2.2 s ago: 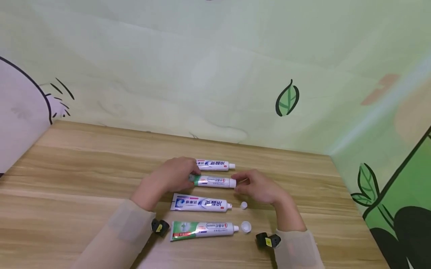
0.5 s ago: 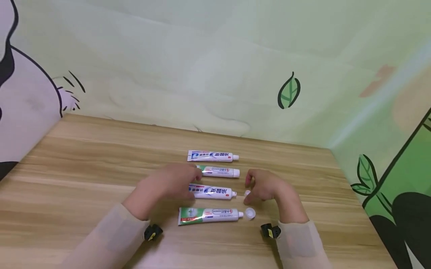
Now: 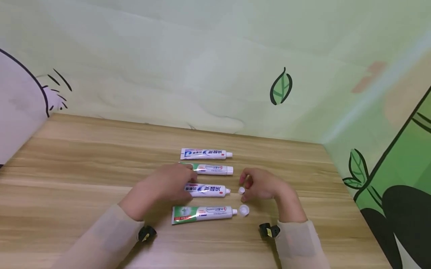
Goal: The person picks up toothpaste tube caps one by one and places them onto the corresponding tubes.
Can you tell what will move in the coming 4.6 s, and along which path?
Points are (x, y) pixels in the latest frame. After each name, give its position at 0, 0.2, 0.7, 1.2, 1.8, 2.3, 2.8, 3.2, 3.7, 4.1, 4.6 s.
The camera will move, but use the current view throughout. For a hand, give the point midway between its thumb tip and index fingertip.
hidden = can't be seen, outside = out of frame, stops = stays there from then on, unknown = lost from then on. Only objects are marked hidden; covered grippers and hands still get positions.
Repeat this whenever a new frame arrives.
blue and white toothpaste tube: (200, 191) (200, 191) (197, 189) (197, 187) (202, 176) (202, 169) stops
small white toothpaste cap: (242, 190) (242, 190) (242, 185) (240, 187) (239, 178) (238, 168) (236, 167) stops
left hand: (192, 187) (192, 188) (190, 189) (193, 183) (197, 177) (197, 168) (197, 167) (196, 166) (198, 168) (202, 168) (203, 167)
right hand: (237, 187) (236, 187) (238, 184) (236, 185) (233, 177) (231, 169) stops

